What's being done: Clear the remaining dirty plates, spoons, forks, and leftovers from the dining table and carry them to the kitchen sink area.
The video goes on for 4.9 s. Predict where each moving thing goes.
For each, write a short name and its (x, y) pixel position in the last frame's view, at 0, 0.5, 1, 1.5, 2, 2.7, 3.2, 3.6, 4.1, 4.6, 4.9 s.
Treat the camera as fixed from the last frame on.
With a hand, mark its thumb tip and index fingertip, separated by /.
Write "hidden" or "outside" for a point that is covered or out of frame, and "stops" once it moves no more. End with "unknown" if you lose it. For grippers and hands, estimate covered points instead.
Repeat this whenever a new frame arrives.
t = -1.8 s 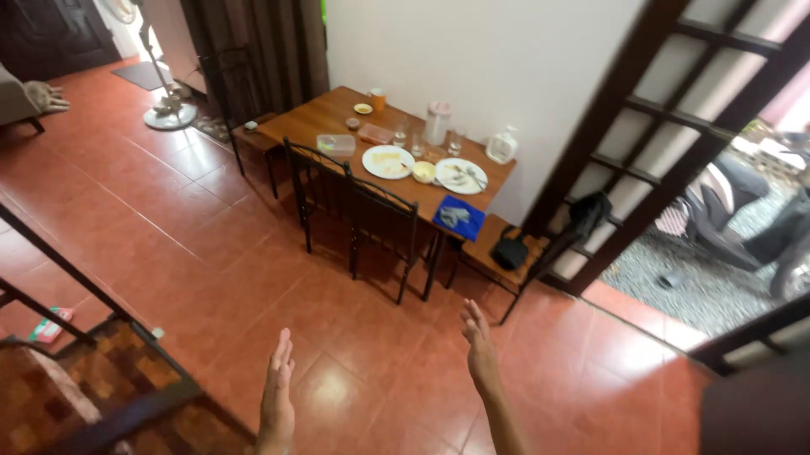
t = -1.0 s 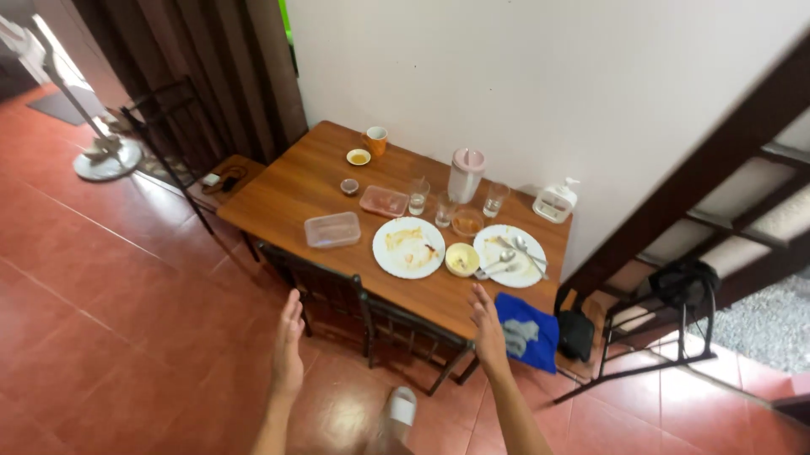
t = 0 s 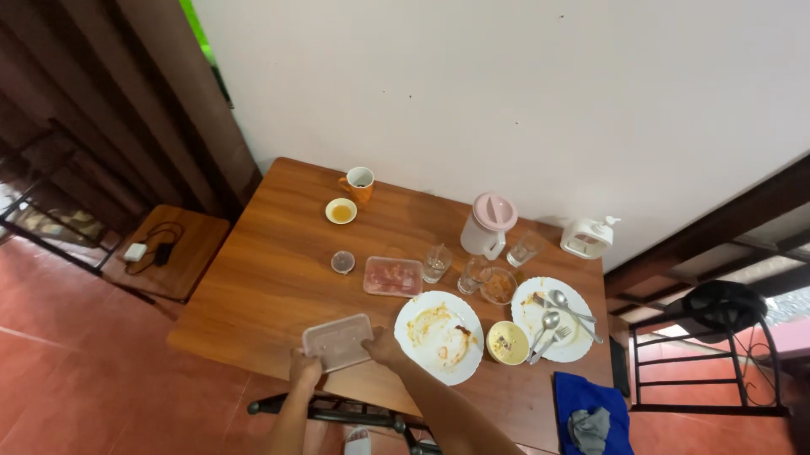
clear empty plastic container: (338, 343) (440, 351) (519, 389) (523, 369) (594, 419) outside outside outside hidden hidden hidden
plastic container of red leftovers: (392, 277) (392, 277) (394, 286) (379, 280) (476, 335) outside outside outside hidden hidden hidden
left hand: (320, 353)/(311, 349) (411, 351)/(403, 342) (378, 293)/(353, 304) (358, 287)/(364, 292) (444, 304)/(447, 304) outside outside outside outside unknown
right hand: (361, 341)/(368, 336) (468, 357)/(467, 356) (547, 410)/(540, 398) (552, 388)/(543, 373) outside/(603, 447) outside outside outside unknown

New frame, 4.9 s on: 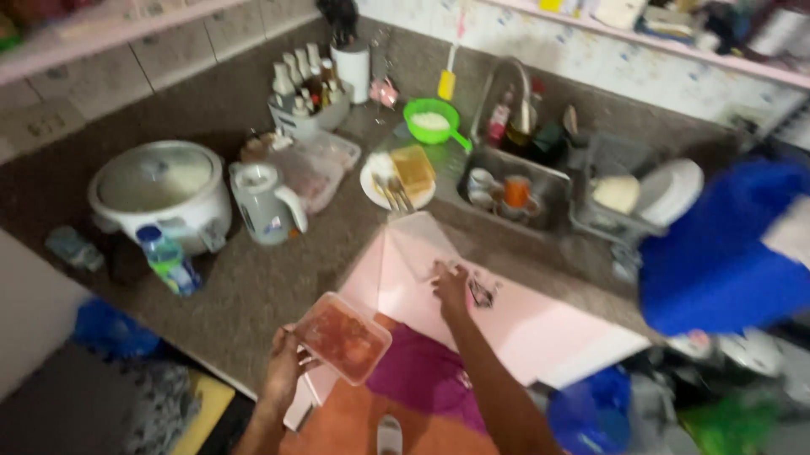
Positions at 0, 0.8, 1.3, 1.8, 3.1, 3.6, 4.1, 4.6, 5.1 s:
clear empty plastic container: (424, 246) (427, 151) (409, 153) (409, 153) hidden hidden hidden hidden hidden
plastic container of red leftovers: (342, 337) (280, 312) (260, 307) (255, 304) hidden hidden hidden hidden hidden
left hand: (294, 328)/(305, 328) (240, 309)/(235, 299) (227, 309)/(225, 310) (223, 307)/(219, 304) outside unknown
right hand: (437, 261)/(451, 262) (409, 185)/(415, 184) (286, 305)/(283, 294) (279, 301)/(280, 294) unknown

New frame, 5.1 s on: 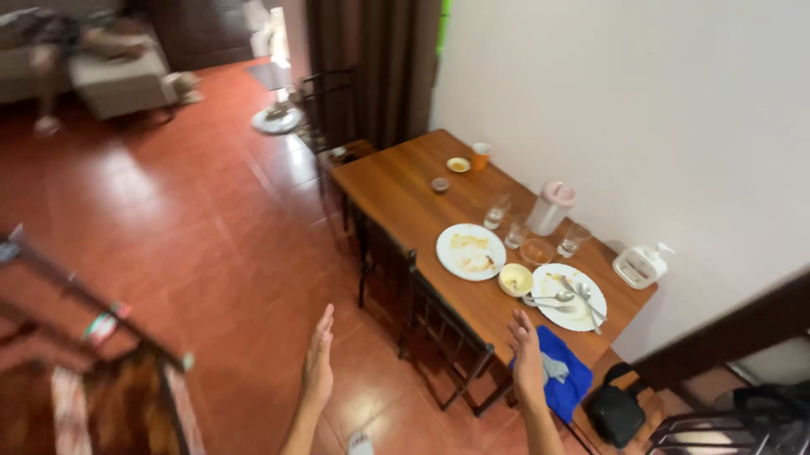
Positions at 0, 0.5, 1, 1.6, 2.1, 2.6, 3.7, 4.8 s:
metal fork: (551, 307) (551, 307) (551, 307) (551, 307) (540, 298) (418, 256) (392, 248) (392, 245)
metal spoon: (553, 297) (553, 297) (553, 297) (553, 297) (553, 297) (553, 297) (533, 282) (400, 251)
left hand: (326, 333)/(331, 308) (367, 183)/(373, 173) (411, 213)/(407, 209) (409, 216)/(407, 217) (404, 215)/(401, 216) (430, 213)/(431, 219) (395, 217)/(394, 215) (404, 222)/(396, 211)
right hand: (524, 328)/(522, 311) (511, 230)/(505, 222) (466, 233)/(464, 228) (537, 247)/(538, 256) (527, 254)/(521, 261) (423, 224)/(422, 230) (517, 252)/(514, 255) (424, 222)/(420, 230)

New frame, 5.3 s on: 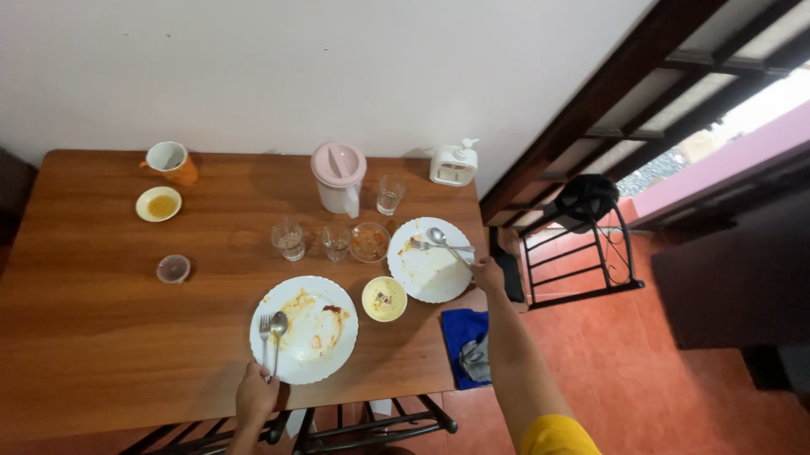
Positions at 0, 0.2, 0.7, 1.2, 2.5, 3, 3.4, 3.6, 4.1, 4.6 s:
metal fork: (265, 339) (270, 335) (275, 333) (279, 332) (268, 364) (252, 364) (252, 349) (259, 345) (284, 331) (284, 333)
metal spoon: (277, 337) (282, 335) (287, 331) (291, 332) (276, 353) (260, 357) (260, 341) (267, 336) (291, 322) (294, 326)
metal spoon: (449, 246) (449, 255) (447, 245) (453, 247) (464, 312) (281, 359) (273, 351) (280, 344) (298, 333) (301, 333)
metal fork: (440, 246) (440, 246) (440, 246) (440, 246) (440, 246) (440, 246) (440, 246) (440, 246) (444, 239) (459, 242)
left hand: (277, 375)/(266, 372) (280, 374)/(269, 373) (285, 373)/(273, 372) (283, 375)/(271, 375) (277, 375)/(266, 369) (282, 378)/(266, 369) (287, 368)/(271, 364) (297, 371)/(272, 363) (290, 367)/(276, 366) (282, 358)/(285, 359)
right hand: (471, 262)/(480, 258) (467, 272)/(481, 274) (437, 260)/(452, 263) (452, 261)/(462, 264) (482, 324)/(484, 333) (301, 382)/(305, 386) (282, 388)/(298, 368) (341, 350)/(336, 342) (462, 245)/(469, 234) (493, 246)/(497, 241)

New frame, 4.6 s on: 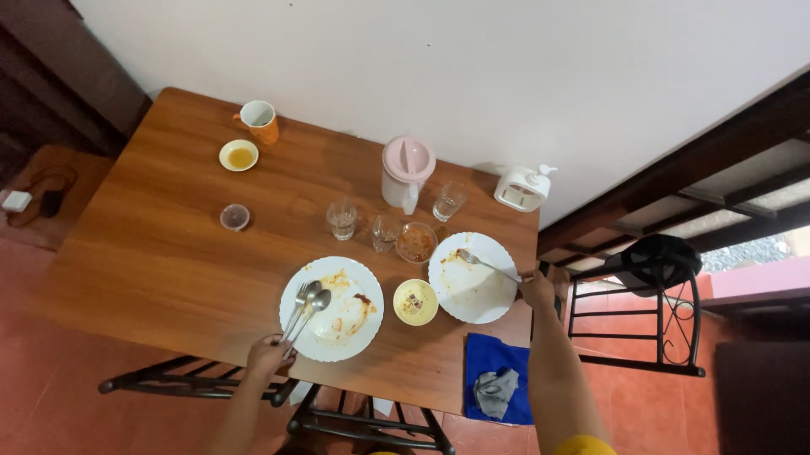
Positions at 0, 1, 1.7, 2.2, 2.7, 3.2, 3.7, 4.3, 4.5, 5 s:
white plate with sauce smears: (332, 308) (332, 308) (332, 308) (311, 332) (292, 339) (275, 336) (272, 332) (333, 341) (340, 338) (342, 341)
white plate with light stains: (473, 277) (473, 277) (473, 277) (451, 283) (459, 282) (487, 305) (372, 335) (346, 328) (341, 336) (339, 341)
metal fork: (295, 307) (240, 365) (220, 375) (184, 391) stops
metal spoon: (305, 303) (249, 363) (230, 370) (192, 386) stops
metal spoon: (311, 312) (267, 367) (250, 370) (215, 382) stops
metal fork: (486, 264) (397, 345) (285, 352) (233, 377) stops
left hand: (291, 338)/(294, 340) (292, 366)/(283, 358) (289, 361)/(261, 355) (268, 343)/(263, 340) (247, 355)/(246, 347) (226, 354)/(227, 350) (223, 353)/(223, 348) (287, 347)/(287, 341) (295, 346)/(295, 342) (295, 347)/(290, 337)
right hand: (521, 277)/(526, 272) (389, 375)/(388, 377) (335, 370)/(341, 368) (470, 303)/(486, 308) (485, 313)/(483, 314) (524, 338)/(522, 335) (418, 344)/(419, 344) (391, 345)/(394, 334) (390, 342)/(391, 332) (385, 348)/(379, 343)

